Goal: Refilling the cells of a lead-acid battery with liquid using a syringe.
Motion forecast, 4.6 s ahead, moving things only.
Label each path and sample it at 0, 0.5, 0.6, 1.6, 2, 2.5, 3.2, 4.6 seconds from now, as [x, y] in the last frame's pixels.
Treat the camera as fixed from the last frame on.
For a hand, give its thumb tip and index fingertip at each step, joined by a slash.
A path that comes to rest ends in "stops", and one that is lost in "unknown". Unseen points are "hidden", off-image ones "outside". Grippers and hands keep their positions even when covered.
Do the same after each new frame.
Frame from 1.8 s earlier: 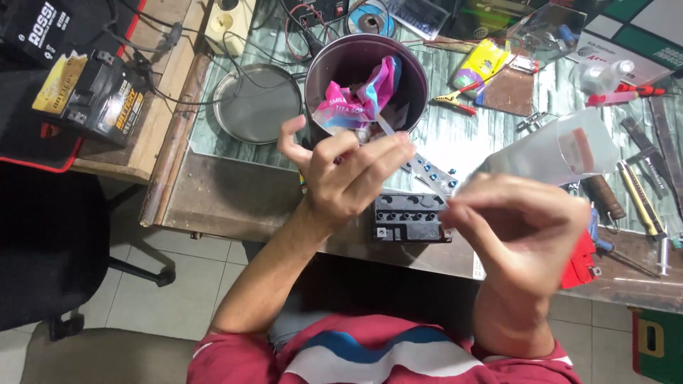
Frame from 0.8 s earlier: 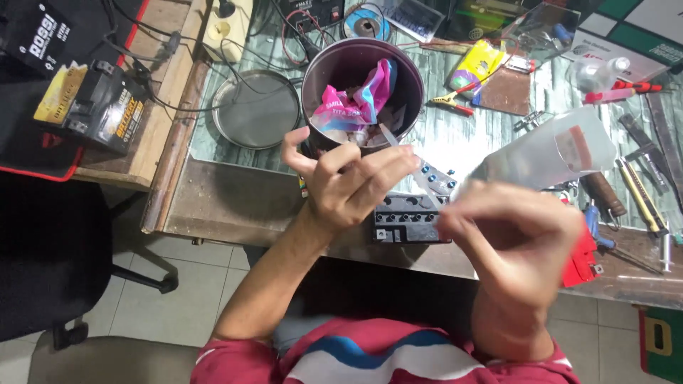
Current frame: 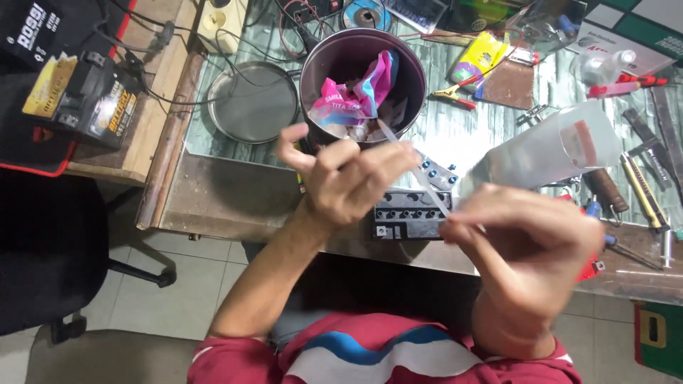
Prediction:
thin clear plastic syringe: [413, 167] [411, 157] [412, 157] [423, 155] [458, 190] [439, 195] [433, 199] [429, 207]
left hand: [418, 151]/[406, 145] [408, 140]/[406, 139] [411, 144]/[409, 140] [395, 154]/[432, 148] [447, 199]/[446, 183] [433, 207]/[409, 195] [427, 203]/[407, 198] [421, 206]/[423, 206]
right hand: [446, 214]/[450, 218] [448, 208]/[451, 217] [435, 190]/[438, 201] [448, 177]/[458, 177] [448, 189]/[462, 172] [442, 190]/[444, 191] [432, 197]/[437, 195] [425, 202]/[434, 212]

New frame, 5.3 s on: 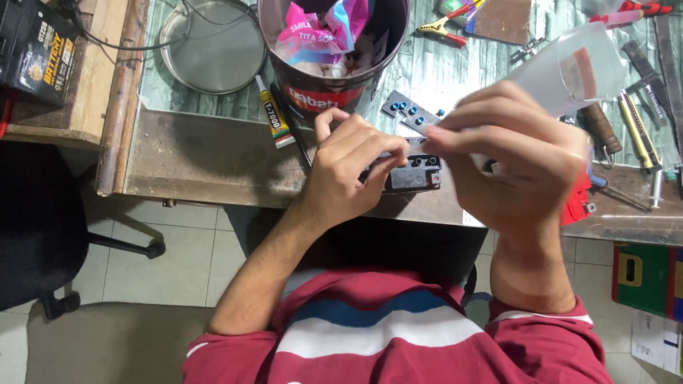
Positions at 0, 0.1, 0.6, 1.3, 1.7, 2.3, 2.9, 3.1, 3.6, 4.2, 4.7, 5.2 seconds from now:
thin clear plastic syringe: [414, 144] [420, 145] [412, 145] [414, 142] [422, 143] [418, 140] [410, 142] [426, 142] [423, 136] [422, 135] [427, 139] [414, 135]
right hand: [422, 130]/[436, 145] [435, 128]/[448, 137] [421, 131]/[428, 144] [427, 129]/[436, 138] [439, 121]/[446, 140] [429, 134]/[470, 115] [415, 135]/[457, 109] [440, 129]/[500, 101] [430, 127]/[490, 98] [428, 124]/[492, 99] [434, 121]/[508, 94] [408, 135]/[462, 96]

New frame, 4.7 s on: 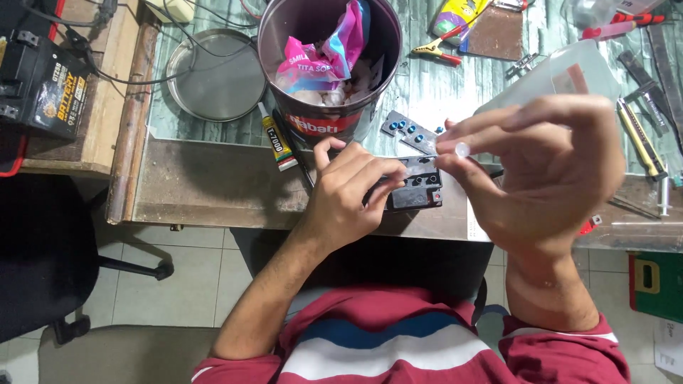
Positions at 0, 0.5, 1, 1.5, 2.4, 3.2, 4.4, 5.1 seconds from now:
thin clear plastic syringe: [427, 163] [414, 159] [416, 150] [425, 164] [450, 12] [398, 30] [407, 41] [399, 39]
left hand: [393, 174]/[401, 177] [395, 175]/[398, 176] [400, 175]/[401, 174] [394, 186]/[380, 148] [355, 123]/[285, 71] [353, 124]/[287, 74] [351, 131]/[283, 58] [287, 114]/[263, 106]
right hand: [432, 148]/[502, 123] [408, 161]/[459, 123] [412, 165]/[459, 129] [426, 159]/[407, 163] outside/[471, 42] [450, 0]/[430, 20] outside/[418, 21] outside/[436, 10]

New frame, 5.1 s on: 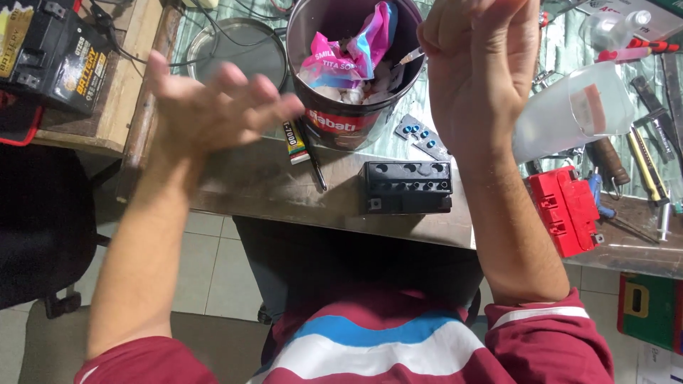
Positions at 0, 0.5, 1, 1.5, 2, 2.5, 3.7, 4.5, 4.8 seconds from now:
thin clear plastic syringe: [432, 46] [419, 41] [420, 51] [397, 65] [428, 61] [426, 68] [426, 88] [420, 93] [419, 97]
left hand: [305, 110]/[285, 99] [217, 32]/outside [258, 65]/[282, 58] [396, 73]/[393, 57] [407, 64]/[403, 65] [400, 65]/[404, 77] [404, 72]/[404, 78] [396, 79]/[398, 84] [403, 84]/[410, 89]
right hand: [506, 5]/[471, 20] [475, 24]/[468, 27] [478, 24]/[448, 42] [458, 39]/[430, 59] [495, 47]/[454, 63] [459, 33]/[469, 48] [482, 84]/[492, 124] [478, 93]/[493, 141] [447, 86]/[452, 128]

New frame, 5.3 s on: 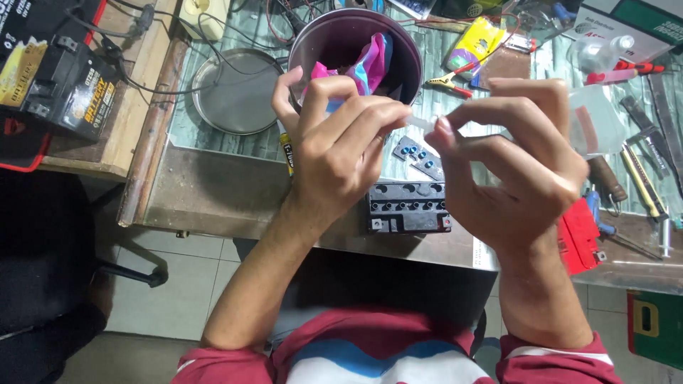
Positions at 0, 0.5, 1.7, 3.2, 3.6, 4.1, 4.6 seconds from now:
thin clear plastic syringe: [414, 121] [417, 127] [412, 129] [445, 199] [434, 195] [437, 193] [443, 196]
left hand: [407, 116]/[406, 114] [402, 117]/[399, 115] [397, 119]/[401, 117] [437, 195]/[428, 194] [420, 200]/[404, 185] [418, 198]/[437, 184] [427, 187]/[445, 180]
right hand: [442, 118]/[454, 158] [456, 128]/[468, 160] [433, 131]/[443, 162] [439, 197]/[435, 186] [429, 192]/[426, 192] stops

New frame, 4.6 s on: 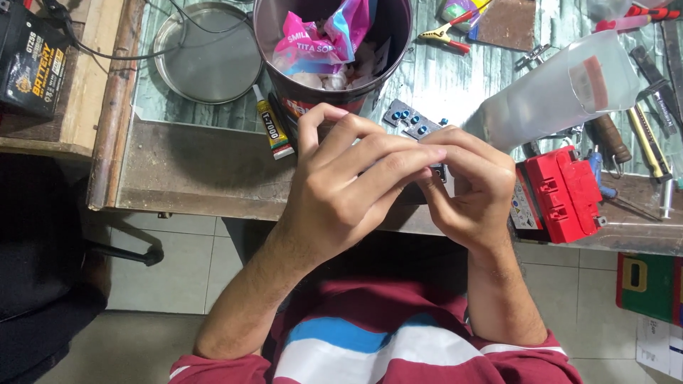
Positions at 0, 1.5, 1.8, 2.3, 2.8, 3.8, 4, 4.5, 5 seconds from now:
left hand: [417, 155]/[438, 146] [435, 129]/[429, 130] [416, 117]/[417, 151] [415, 121]/[435, 138] [419, 135]/[425, 157] [427, 148]/[414, 168] [396, 151]/[424, 171] [404, 132]/[432, 156] [416, 133]/[442, 154]
right hand: [416, 162]/[417, 162] [419, 160]/[448, 166] [424, 157]/[446, 168] [415, 158]/[434, 160] [414, 165]/[444, 169] [430, 178]/[429, 163] [430, 178]/[400, 157] [423, 174]/[414, 155] [425, 175]/[424, 156]

